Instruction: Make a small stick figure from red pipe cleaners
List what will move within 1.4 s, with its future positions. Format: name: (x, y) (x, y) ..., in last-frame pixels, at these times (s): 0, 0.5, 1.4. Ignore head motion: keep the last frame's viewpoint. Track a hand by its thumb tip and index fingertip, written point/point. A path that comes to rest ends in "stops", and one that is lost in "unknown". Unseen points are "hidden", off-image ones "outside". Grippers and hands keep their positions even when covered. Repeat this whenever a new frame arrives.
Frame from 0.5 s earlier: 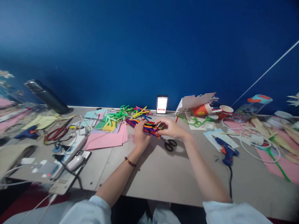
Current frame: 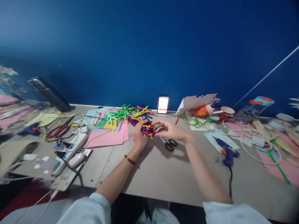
bundle of multicolored pipe cleaners: (144, 127) (144, 127) (153, 122)
left hand: (147, 129)/(147, 122) (148, 129)/(147, 122) (157, 134)/(157, 126)
right hand: (155, 136)/(152, 126) (153, 139)/(151, 136) (173, 121)/(175, 120)

